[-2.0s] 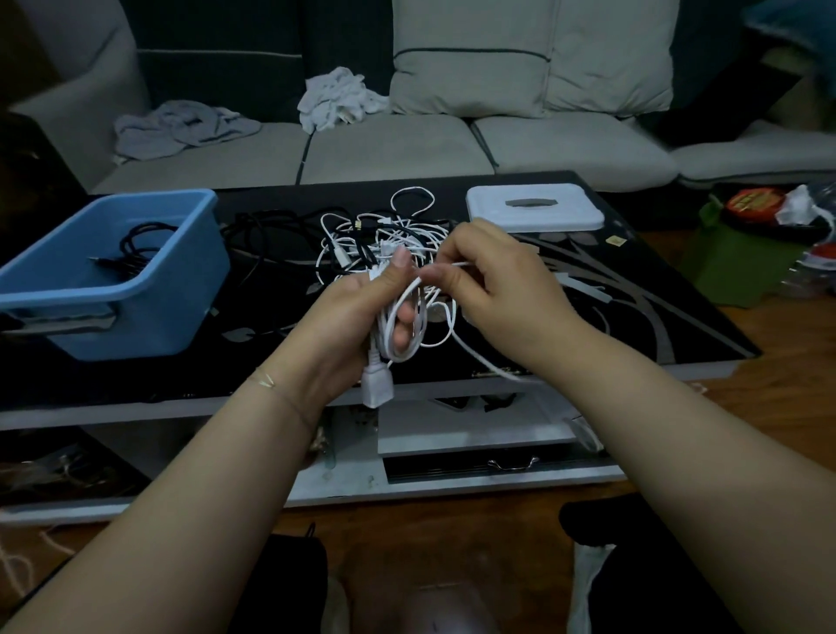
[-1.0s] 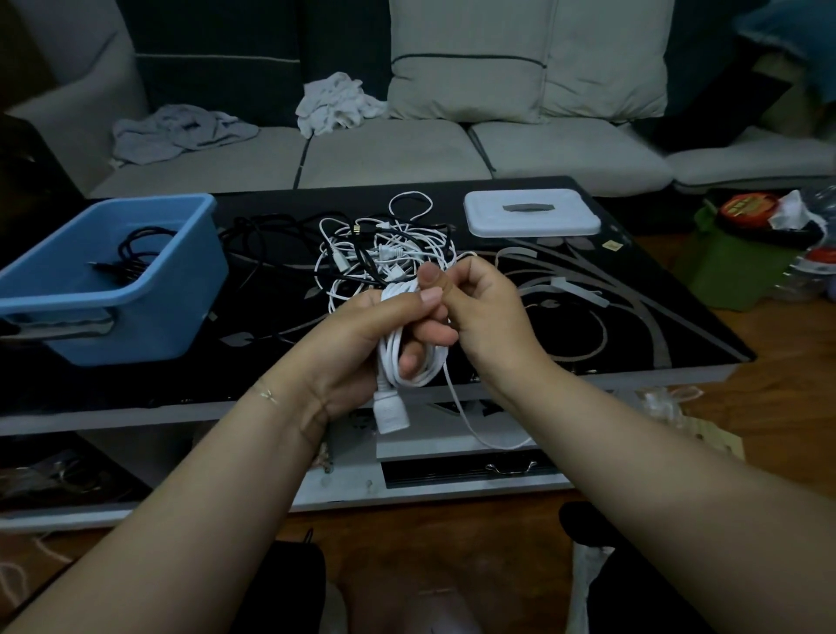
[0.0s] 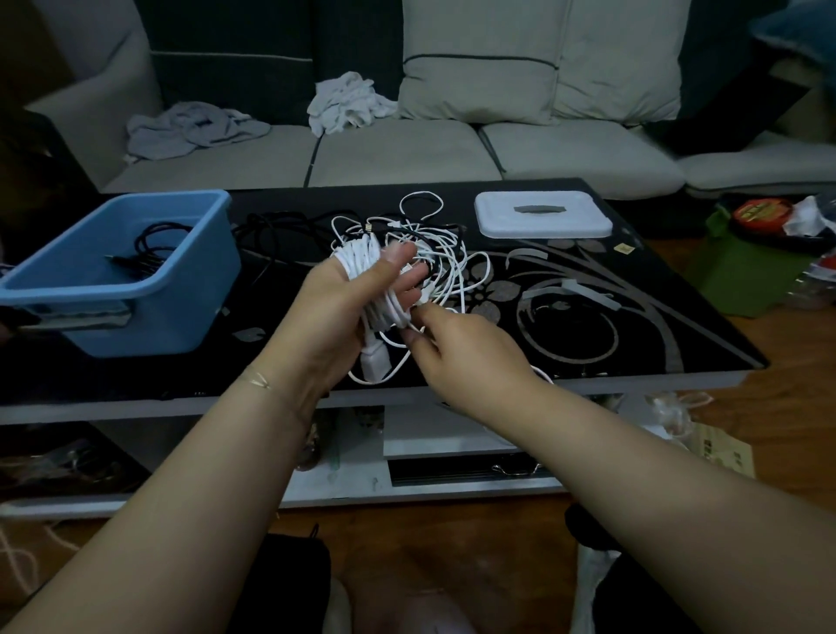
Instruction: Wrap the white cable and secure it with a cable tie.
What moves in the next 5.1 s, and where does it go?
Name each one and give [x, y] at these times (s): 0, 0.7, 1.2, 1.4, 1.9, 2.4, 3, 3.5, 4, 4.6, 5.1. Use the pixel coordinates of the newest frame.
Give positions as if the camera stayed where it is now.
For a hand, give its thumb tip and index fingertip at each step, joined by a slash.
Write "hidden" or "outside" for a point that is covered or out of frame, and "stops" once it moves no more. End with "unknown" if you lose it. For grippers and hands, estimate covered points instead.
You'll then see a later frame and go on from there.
white cable with plug: [374, 288] [396, 292] [401, 299] [398, 293] [413, 345] [421, 323] [379, 295] [388, 297] [371, 282] [413, 310] [419, 330]
left hand: [410, 242]/[412, 247] [438, 287]/[442, 279] [441, 300]/[452, 296] [446, 286]/[429, 306] [450, 279]/[441, 354] [434, 284]/[468, 291] [393, 262]/[410, 250] [415, 262]/[431, 255] [395, 246]/[413, 252] [465, 307]/[446, 327] [456, 292]/[454, 323]
right hand: [404, 321]/[409, 320] [401, 338]/[408, 326] [404, 343]/[406, 327] [399, 347]/[410, 354] [422, 328]/[456, 319] [453, 271]/[460, 287] [409, 325]/[413, 323] [406, 323]/[420, 335] [391, 350]/[408, 360] [429, 286]/[448, 308] [434, 260]/[450, 286]

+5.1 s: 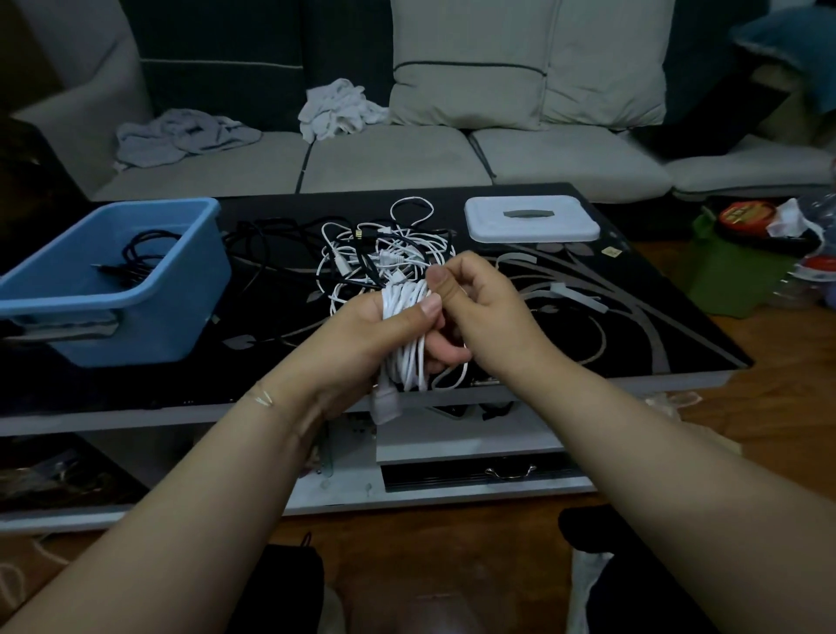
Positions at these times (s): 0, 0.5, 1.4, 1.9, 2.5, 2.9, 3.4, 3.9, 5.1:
white cable with plug: [406, 336] [406, 323] [347, 284] [345, 266] [386, 321] [388, 331] [346, 294] [322, 267] [383, 377]
left hand: [441, 298]/[440, 328] [436, 287]/[466, 280] [353, 233]/[373, 226] [385, 261]/[386, 255] [443, 319]/[401, 353] [422, 304]/[447, 312] [321, 219]/[347, 242] [359, 273]/[351, 254] [406, 280]/[427, 392]
right hand: [420, 267]/[436, 292] [421, 274]/[408, 292] [385, 320]/[411, 352] [371, 340]/[386, 342] [401, 314]/[431, 317] [429, 270]/[432, 292] [412, 305]/[411, 314] [370, 341]/[376, 331] [349, 409]/[367, 309]

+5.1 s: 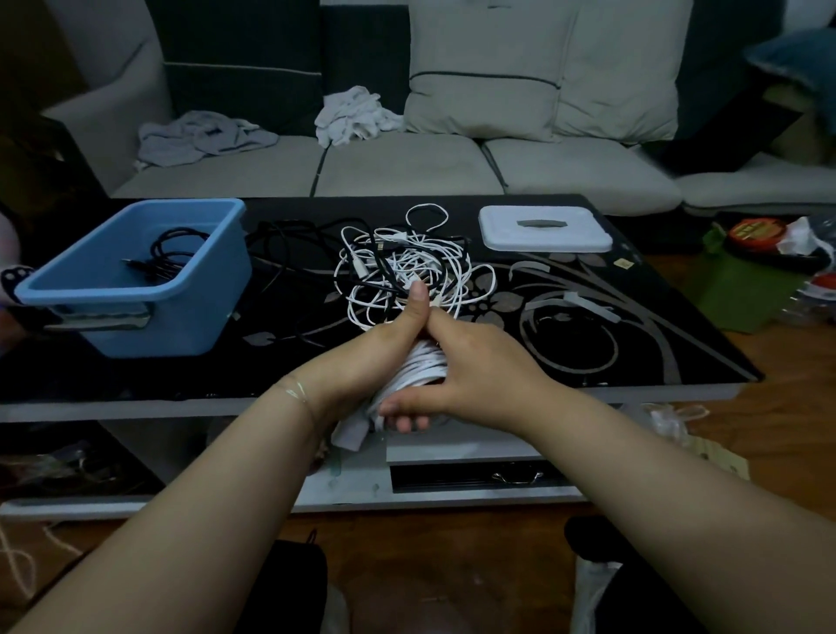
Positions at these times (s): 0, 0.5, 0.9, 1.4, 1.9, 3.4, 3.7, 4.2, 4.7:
white cable with plug: [408, 376] [430, 374] [448, 344] [456, 331] [473, 323] [457, 302] [458, 295] [462, 293] [468, 307]
gray cable tie strap: [592, 307] [592, 307] [592, 307] [592, 307] hidden [470, 233] [465, 244] [465, 254] [483, 298]
left hand: [433, 283]/[447, 392] [450, 274]/[470, 355] [429, 247]/[462, 313] [456, 265]/[461, 275] [464, 267]/[477, 287] [441, 251]/[442, 276] [441, 244]/[452, 283] [446, 240]/[460, 264] [470, 244]/[472, 278]
right hand: [376, 405]/[392, 310] [385, 385]/[424, 305] [411, 327]/[464, 308] [445, 271]/[464, 302] [530, 250]/[542, 264] [468, 256]/[470, 267] [452, 264]/[458, 282] [447, 282]/[475, 289] [460, 312]/[457, 281]

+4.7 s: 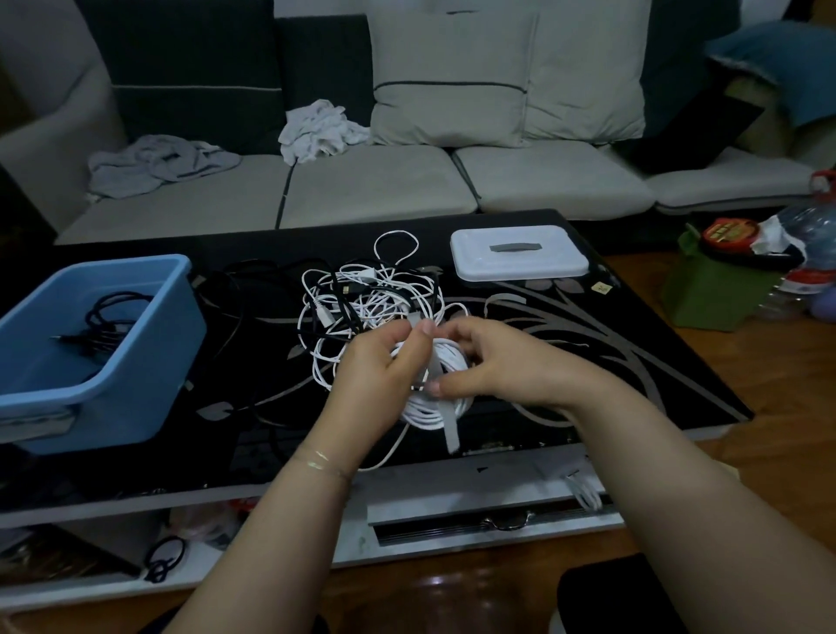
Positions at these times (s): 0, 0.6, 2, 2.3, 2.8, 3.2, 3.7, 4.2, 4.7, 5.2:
white cable with plug: [434, 386] [422, 379] [457, 410] [475, 423] [453, 401] [459, 403] [465, 410] [468, 409] [467, 405] [450, 390]
gray cable tie strap: [443, 399] [415, 327] [492, 312] [474, 289] [457, 324] [476, 318] [492, 318] [474, 323] [462, 321] [444, 350]
left hand: [428, 321]/[436, 348] [426, 325]/[410, 357] [454, 346]/[457, 369] [477, 353]/[496, 369] [439, 328]/[465, 344] [449, 327]/[473, 349] [465, 339]/[484, 358] [471, 351]/[473, 361] [461, 340]/[478, 342] [432, 318]/[455, 343]
right hand: [425, 391]/[420, 351] [411, 381]/[397, 350] [489, 310]/[481, 301] [475, 289]/[472, 281] [450, 304]/[461, 299] [482, 287]/[492, 288] [507, 268]/[513, 271] [483, 281]/[491, 281] [448, 326]/[454, 318] [453, 324]/[425, 339]

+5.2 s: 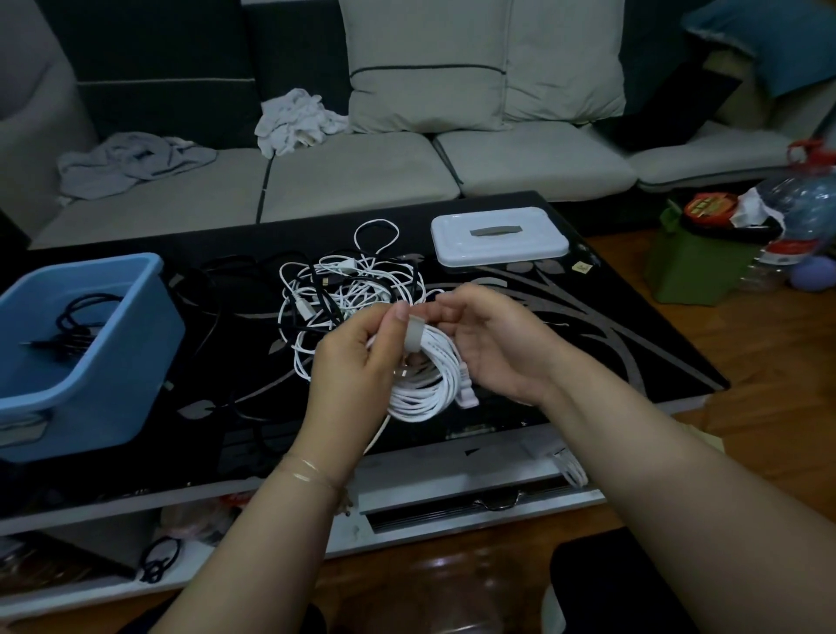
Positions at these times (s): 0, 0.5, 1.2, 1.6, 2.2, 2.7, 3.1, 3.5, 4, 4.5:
white cable with plug: [423, 374] [416, 380] [419, 378] [425, 388] [432, 383] [430, 385] [429, 388] [427, 379] [411, 374] [402, 383]
gray cable tie strap: [414, 335] [395, 320] [420, 324] [427, 331] [427, 309] [430, 299] [425, 298] [420, 292] [404, 300] [401, 311]
left hand: [402, 303]/[427, 327] [379, 299]/[412, 331] [434, 338]/[420, 342] [438, 338]/[435, 351] [450, 344]/[439, 327] [445, 360]/[437, 342] [433, 343]/[418, 348] [422, 335]/[396, 352] [414, 332]/[380, 344] [412, 336]/[383, 336]
right hand: [425, 308]/[397, 325] [389, 323]/[386, 327] [399, 310]/[392, 340] [410, 321]/[402, 329] [420, 334]/[404, 334] [415, 308]/[424, 317] [412, 308]/[415, 318] [410, 298]/[414, 313] [398, 311]/[406, 326] [393, 321]/[399, 335]

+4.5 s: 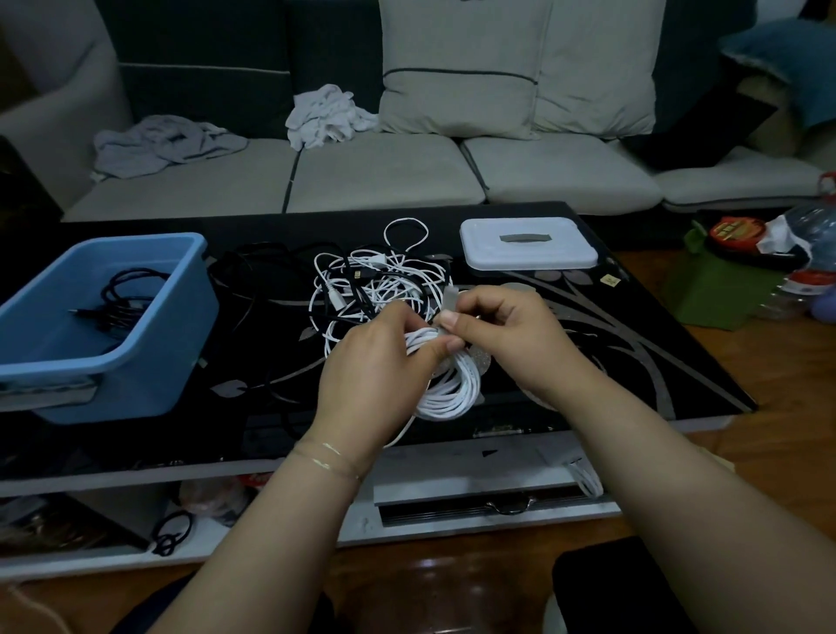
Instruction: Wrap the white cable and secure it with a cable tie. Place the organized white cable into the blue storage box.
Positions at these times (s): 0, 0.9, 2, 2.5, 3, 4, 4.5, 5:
white cable with plug: [444, 376] [451, 386] [449, 397] [439, 359] [417, 360] [40, 258] [114, 340] [84, 342]
gray cable tie strap: [448, 307] [456, 355] [450, 362] [453, 330] [438, 333] [30, 237] hidden hidden
left hand: [457, 332]/[427, 330] [446, 351]/[459, 310] [456, 393]/[442, 318] [440, 337]/[435, 333] [410, 332]/[416, 318] outside/[3, 229] [92, 317]/[85, 328] [355, 315]/[349, 308]
right hand: [439, 316]/[443, 330] [446, 347]/[454, 337] [444, 369]/[436, 340] [443, 332]/[442, 322] [425, 333]/[436, 343] [329, 338]/[334, 298] [346, 351]/[349, 329] [429, 341]/[410, 329]

